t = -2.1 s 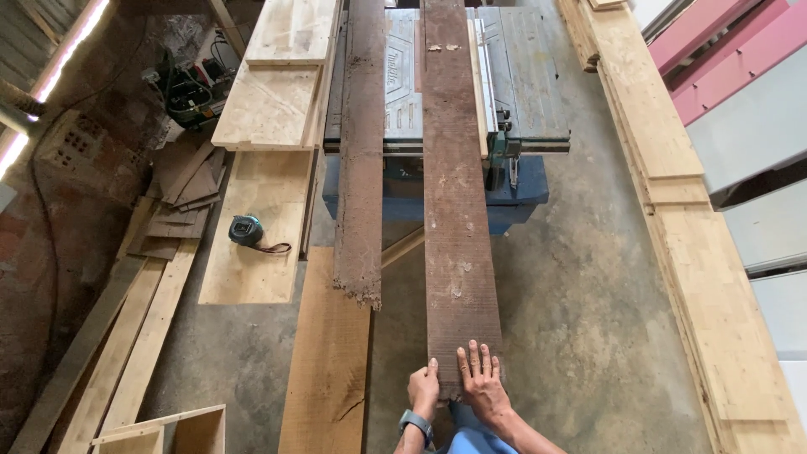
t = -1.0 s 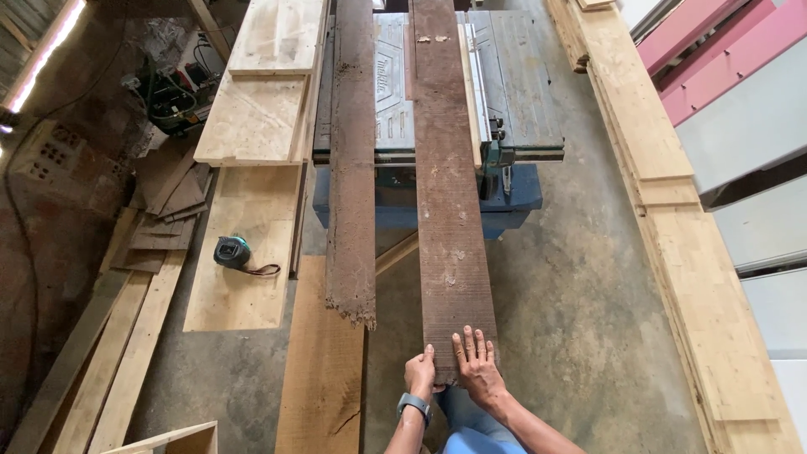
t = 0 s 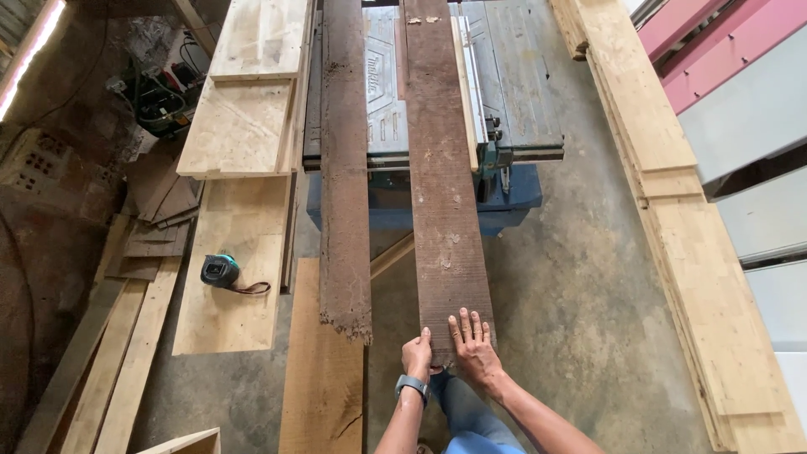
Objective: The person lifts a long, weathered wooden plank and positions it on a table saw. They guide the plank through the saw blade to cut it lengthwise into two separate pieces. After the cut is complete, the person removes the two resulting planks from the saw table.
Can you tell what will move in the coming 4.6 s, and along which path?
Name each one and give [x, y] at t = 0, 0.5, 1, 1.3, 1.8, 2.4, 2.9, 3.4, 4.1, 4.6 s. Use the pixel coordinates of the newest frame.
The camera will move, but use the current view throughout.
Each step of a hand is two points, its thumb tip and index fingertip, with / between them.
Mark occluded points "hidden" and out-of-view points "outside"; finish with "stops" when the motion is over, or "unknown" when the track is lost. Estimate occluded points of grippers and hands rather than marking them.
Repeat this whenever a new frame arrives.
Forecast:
wide weathered brown plank: [441, 174] [440, 161] [439, 153] [439, 149] [439, 142] [438, 131] [439, 125] [437, 115] [437, 98] [435, 96]
left hand: [427, 327]/[434, 342] [425, 309]/[434, 326] [443, 313]/[413, 285] [445, 329]/[438, 277] [446, 321]/[436, 267] [431, 294]/[437, 250] [433, 284]/[436, 237] [431, 265]/[435, 221] [432, 243]/[433, 197] [430, 230]/[431, 187]
right hand: [459, 345]/[451, 317] [458, 325]/[449, 301] [446, 317]/[447, 287] [453, 311]/[447, 283] [449, 300]/[445, 271] [459, 278]/[445, 254] [460, 269]/[444, 241] [459, 254]/[442, 222] [451, 238]/[442, 203] [441, 236]/[446, 201]

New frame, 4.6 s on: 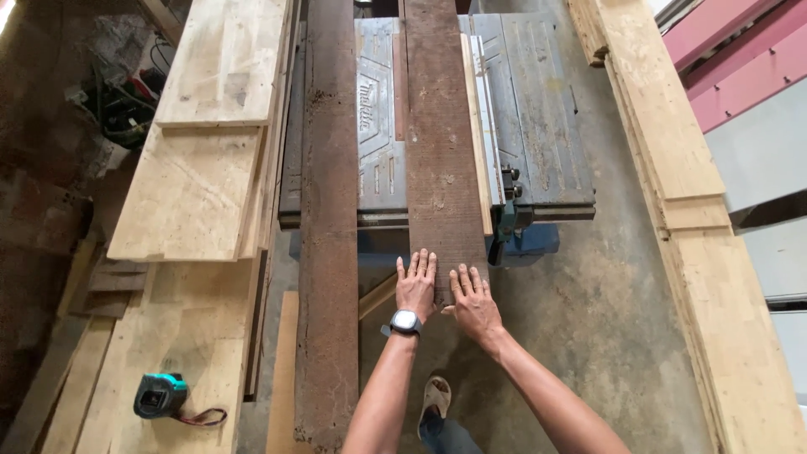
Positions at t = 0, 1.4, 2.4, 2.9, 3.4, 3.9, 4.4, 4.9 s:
wide weathered brown plank: [440, 145] [440, 130] [440, 108] [442, 120] [441, 104] [440, 91] [440, 80] [441, 78]
left hand: [431, 307]/[433, 255] [320, 253]/[305, 223] [261, 290]/[221, 272] [262, 290]/[220, 271] [262, 291]/[221, 272] [261, 293]/[219, 272] stops
right hand: [444, 313]/[451, 272] [445, 277]/[455, 239] [446, 252]/[456, 217] [447, 239]/[455, 205] [445, 225]/[453, 191] [442, 208]/[451, 176] [443, 196]/[451, 164] [441, 185]/[450, 153]

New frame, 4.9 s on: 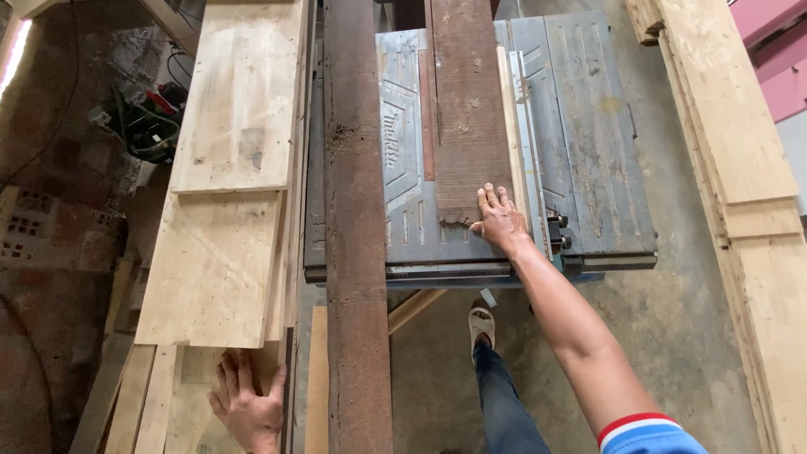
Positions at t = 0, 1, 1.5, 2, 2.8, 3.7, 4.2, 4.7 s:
wide weathered brown plank: [469, 107] [466, 96] [467, 93] [466, 90] [466, 78] [466, 50] [475, 34] outside
right hand: [470, 226]/[480, 189] [468, 202]/[477, 166] [467, 190]/[476, 154] [466, 179]/[475, 144] [465, 162]/[473, 128] [463, 144]/[472, 111] [512, 121]/[493, 102] [531, 88]/[526, 71]

